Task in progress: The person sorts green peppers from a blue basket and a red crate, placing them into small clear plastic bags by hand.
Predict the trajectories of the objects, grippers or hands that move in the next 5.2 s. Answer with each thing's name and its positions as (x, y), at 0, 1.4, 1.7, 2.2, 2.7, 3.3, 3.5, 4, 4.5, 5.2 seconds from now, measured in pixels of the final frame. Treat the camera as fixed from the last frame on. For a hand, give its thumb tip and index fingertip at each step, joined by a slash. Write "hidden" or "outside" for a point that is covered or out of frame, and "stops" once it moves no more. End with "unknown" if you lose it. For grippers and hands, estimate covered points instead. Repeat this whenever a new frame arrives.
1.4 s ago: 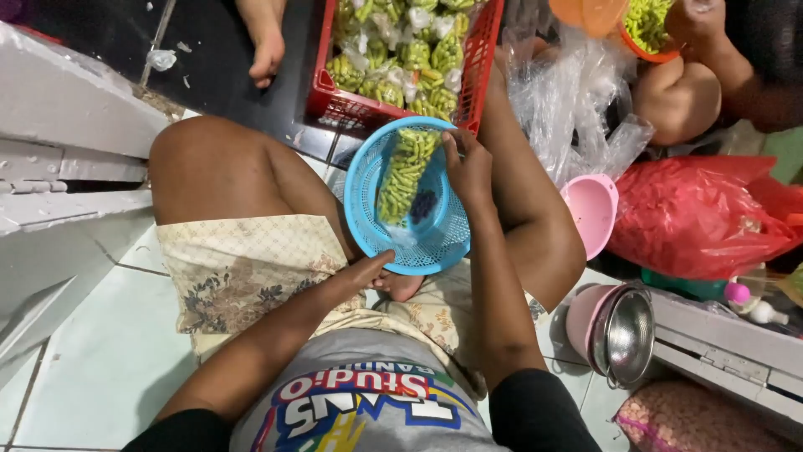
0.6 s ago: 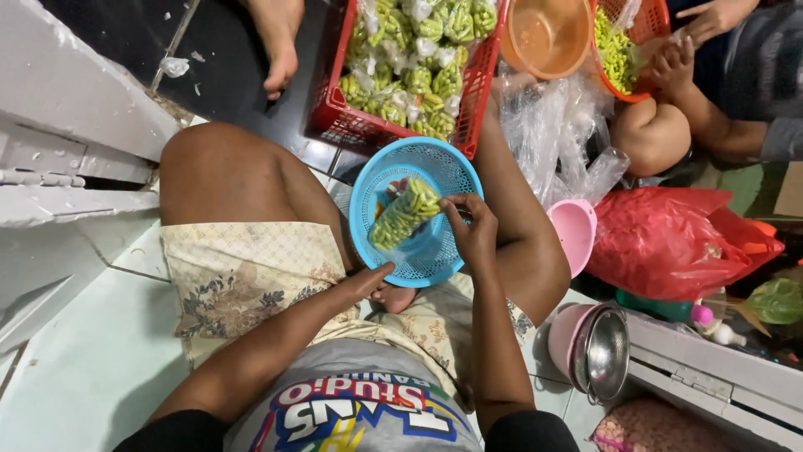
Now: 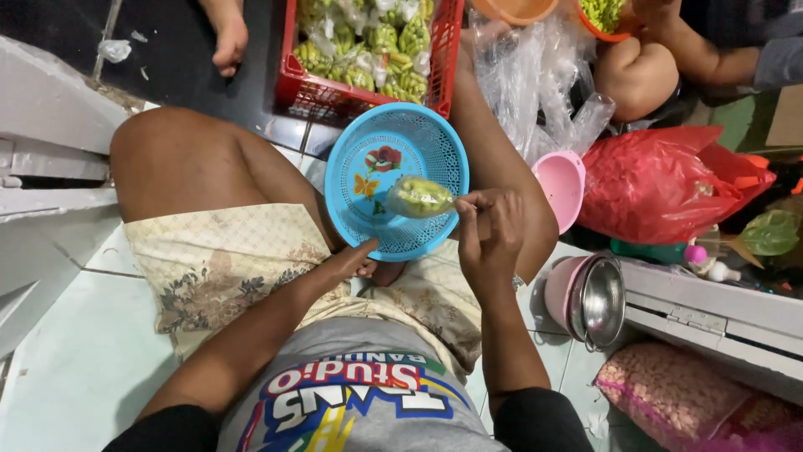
small clear bag of green peppers: (419, 197) (631, 95) hidden hidden hidden hidden hidden hidden hidden hidden
small clear bag of green peppers: hidden hidden hidden (403, 80) (430, 79) (395, 239) (395, 233) (398, 227) (383, 231) (363, 267)
left hand: (383, 241)/(364, 272) (370, 237)/(360, 270) (371, 239)/(375, 263) (377, 231)/(366, 268) (376, 237)/(370, 269) (377, 286)/(372, 270) (368, 277)/(366, 262) (375, 291)/(369, 261) (364, 276)/(371, 281) (377, 304)/(368, 321)
right hand: (457, 198)/(459, 203) (714, 152)/(724, 134) (506, 121)/(518, 100) (414, 39)/(413, 38) (483, 66)/(490, 64) (420, 261)/(420, 252) (438, 263)/(437, 251) (394, 293)/(389, 288) (399, 318)/(390, 313) (383, 244)/(368, 235)

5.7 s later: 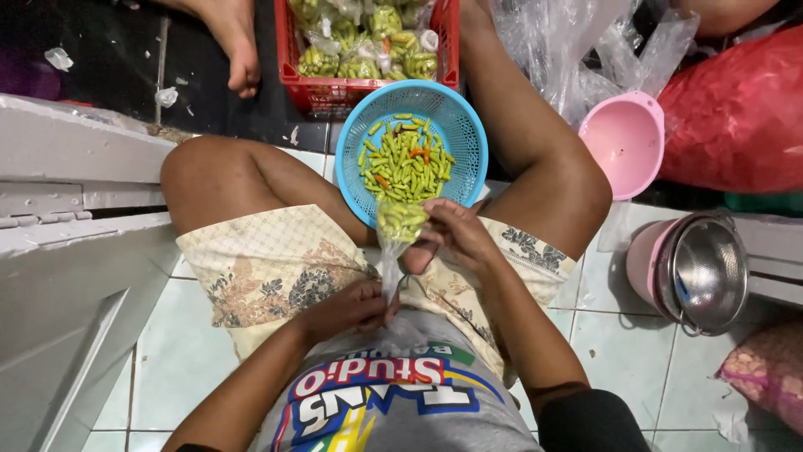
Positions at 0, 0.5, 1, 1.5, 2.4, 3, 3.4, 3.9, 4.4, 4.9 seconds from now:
small clear bag of green peppers: (399, 223) (435, 151) (411, 164) (405, 156) (454, 187) (611, 52) hidden hidden hidden hidden
small clear bag of green peppers: (420, 62) (420, 62) (420, 62) (420, 62) (420, 62) (420, 62) (420, 62) (413, 81) (390, 80) (398, 231)
left hand: (393, 305)/(386, 321) (403, 246)/(420, 203) (374, 179)/(386, 141) (374, 175)/(387, 135) (431, 181)/(435, 178) (367, 145)/(368, 91) (321, 153)/(304, 77) (317, 170)/(306, 107) (357, 191)/(343, 120) (402, 251)/(412, 238)
right hand: (428, 208)/(421, 206) (466, 149)/(461, 141) (445, 154)/(437, 148) (434, 154)/(427, 148) (449, 201)/(459, 144) (700, 73)/(703, 65) (572, 90)/(598, 48) (423, 65)/(424, 68) (425, 106)/(422, 88) (421, 254)/(418, 239)

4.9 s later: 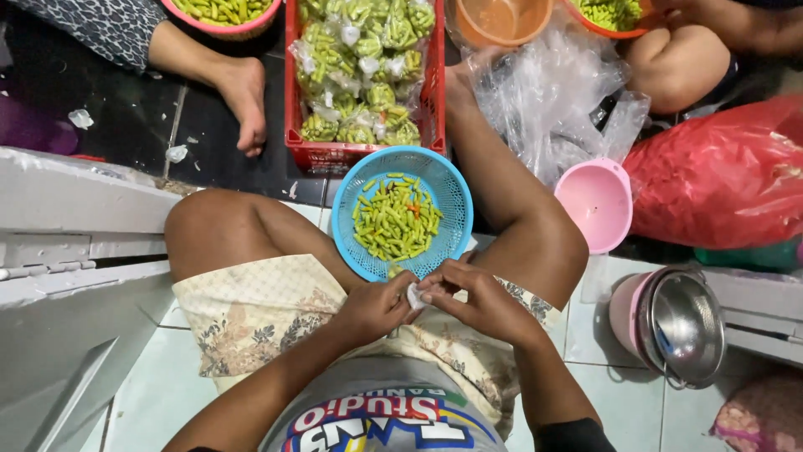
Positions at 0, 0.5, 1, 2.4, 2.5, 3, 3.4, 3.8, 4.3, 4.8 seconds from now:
small clear bag of green peppers: (404, 281) (410, 263) (428, 267) (419, 234) (410, 227) (510, 169) hidden hidden hidden hidden
small clear bag of green peppers: (400, 132) (400, 132) (400, 132) (400, 132) (400, 132) (400, 132) (400, 132) (400, 132) (395, 139) (416, 242)
left hand: (407, 300)/(416, 288) (407, 287)/(418, 289) (426, 299)/(430, 313) (404, 329)/(411, 281) (403, 332)/(404, 281) (395, 325)/(400, 282) (394, 319)/(399, 278) (395, 317)/(406, 280) (392, 312)/(404, 275) (389, 290)/(387, 244)
right hand: (427, 302)/(425, 288) (465, 336)/(468, 347) (440, 264)/(426, 262) (443, 229)/(447, 225) (447, 224)/(450, 220) (606, 139)/(605, 143) (620, 160)/(647, 152) (389, 130)/(382, 121) (385, 134)/(385, 130) (419, 249)/(419, 242)

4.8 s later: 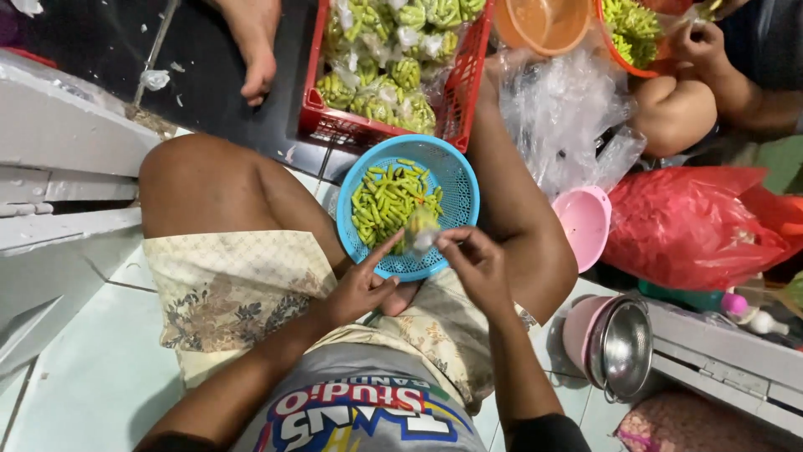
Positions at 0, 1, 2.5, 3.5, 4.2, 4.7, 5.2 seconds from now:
small clear bag of green peppers: (422, 230) (398, 293) (428, 284) (452, 238) (470, 236) (536, 205) hidden
left hand: (394, 279)/(400, 230) (401, 311)/(400, 332) (409, 302)/(383, 313) (384, 299)/(411, 280) (382, 295)/(401, 293) (379, 289)/(394, 294) (378, 289)/(393, 291)
right hand: (438, 245)/(439, 237) (429, 266)/(399, 264) (466, 283)/(460, 282) (485, 238)/(488, 239) (566, 243)/(564, 244) (634, 169)/(635, 171) (613, 170)/(640, 156)

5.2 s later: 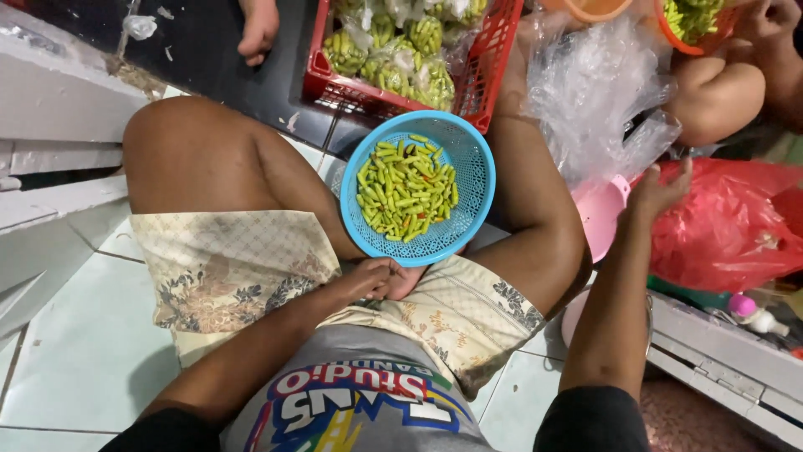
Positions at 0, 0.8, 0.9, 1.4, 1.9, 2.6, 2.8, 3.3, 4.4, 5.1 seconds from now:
small clear bag of green peppers: (433, 85) (427, 86) (432, 89) (469, 135) (410, 272) (422, 275) (408, 262) (422, 279) (442, 233) (475, 239)
left hand: (388, 273)/(403, 276) (397, 270)/(410, 275) (397, 270)/(408, 274) (385, 266)/(405, 245) (413, 294)/(428, 258) (399, 286)/(407, 295) (407, 286)/(415, 295) (401, 287)/(408, 278) (456, 302)/(448, 315) (446, 323)/(460, 324)
right hand: (655, 168)/(689, 155) (425, 78)/(424, 74) (432, 76)/(434, 73) (502, 156)/(509, 155) (416, 311)/(415, 300) (480, 301)/(494, 267) (447, 293)/(442, 265) (451, 312)/(455, 311) (463, 292)/(484, 265) (520, 270)/(529, 263)

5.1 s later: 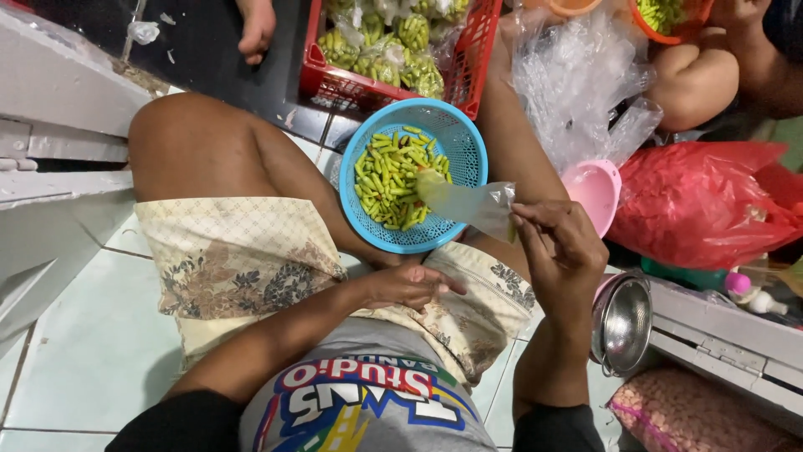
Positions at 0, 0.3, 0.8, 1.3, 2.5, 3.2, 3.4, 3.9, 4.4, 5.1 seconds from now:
small clear bag of green peppers: (467, 203) (472, 202) (498, 197) (633, 106) hidden hidden hidden hidden hidden hidden
small clear bag of green peppers: (424, 79) (424, 79) (424, 79) (424, 79) (427, 116) (404, 253) (405, 256) (411, 254) (404, 269) (409, 283)
left hand: (445, 290)/(458, 292) (434, 296)/(444, 299) (414, 289)/(429, 292) (416, 287)/(424, 288) (406, 289)/(418, 291) (404, 289)/(409, 286) (407, 293)/(410, 286) (420, 312)/(424, 285) (406, 320)/(418, 295) (400, 332)/(418, 322)
right hand: (511, 215)/(518, 206) (542, 212)/(548, 198) (580, 199)/(589, 185) (657, 163)/(673, 152) (459, 117)/(465, 101) (447, 301)/(444, 283) (447, 310)/(449, 305) (437, 317)/(433, 311) (438, 349)/(433, 334) (439, 413)/(437, 402)

